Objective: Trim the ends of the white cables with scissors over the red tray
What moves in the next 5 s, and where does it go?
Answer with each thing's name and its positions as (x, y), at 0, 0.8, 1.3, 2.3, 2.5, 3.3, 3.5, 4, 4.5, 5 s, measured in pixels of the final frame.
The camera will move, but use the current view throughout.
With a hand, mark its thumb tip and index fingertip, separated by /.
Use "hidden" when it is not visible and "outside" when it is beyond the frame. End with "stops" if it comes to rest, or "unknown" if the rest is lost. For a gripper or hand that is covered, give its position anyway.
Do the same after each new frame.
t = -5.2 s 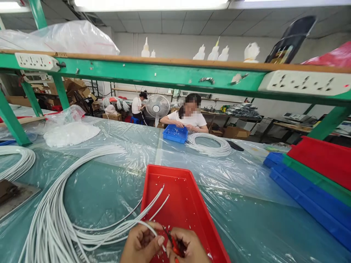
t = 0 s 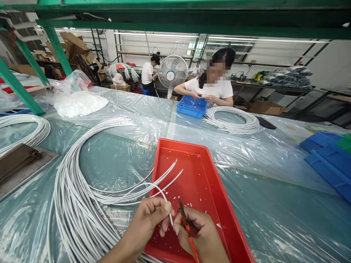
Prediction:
orange-handled scissors: (188, 227) (197, 211) (201, 238) (220, 222) (219, 232) (207, 222) (206, 221) (204, 220) (206, 219) (205, 223)
white cable: (166, 201) (164, 200) (167, 205) (173, 213) (174, 215) (178, 216) (180, 217) (182, 220) (178, 214) (178, 212)
left hand: (172, 200)/(174, 220) (170, 199)/(168, 214) (174, 203)/(172, 215) (192, 232)/(201, 239) unknown
right hand: (178, 232)/(180, 233) (188, 210)/(193, 215) (183, 225)/(181, 220) (197, 213)/(192, 213) (197, 216)/(194, 218) (183, 225)/(183, 218) (182, 222)/(183, 219) (184, 222)/(190, 225) (186, 212)/(186, 215) (183, 218)/(181, 210)

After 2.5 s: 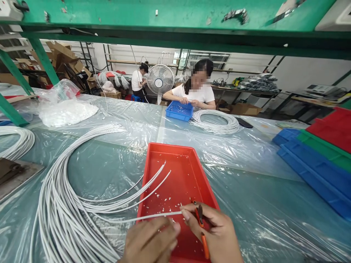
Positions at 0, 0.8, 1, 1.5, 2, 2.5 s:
orange-handled scissors: (201, 225) (190, 217) (189, 216) (188, 216) (190, 215) (189, 219)
white cable: (162, 215) (165, 215) (166, 216) (169, 218) (166, 214) (165, 212)
right hand: (181, 213)/(180, 216) (168, 223)/(169, 217) (167, 220)/(170, 218) (170, 220)/(175, 222) (173, 211)/(173, 214) (169, 216)/(168, 209)

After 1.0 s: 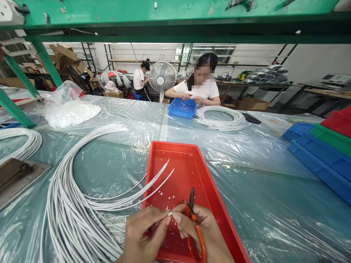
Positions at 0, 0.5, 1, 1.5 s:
left hand: (167, 219)/(173, 219) (171, 221)/(177, 219) (168, 213)/(171, 215) (170, 210)/(173, 220)
right hand: (170, 218)/(173, 216) (174, 218)/(179, 221) (176, 209)/(177, 212) (172, 215)/(171, 208)

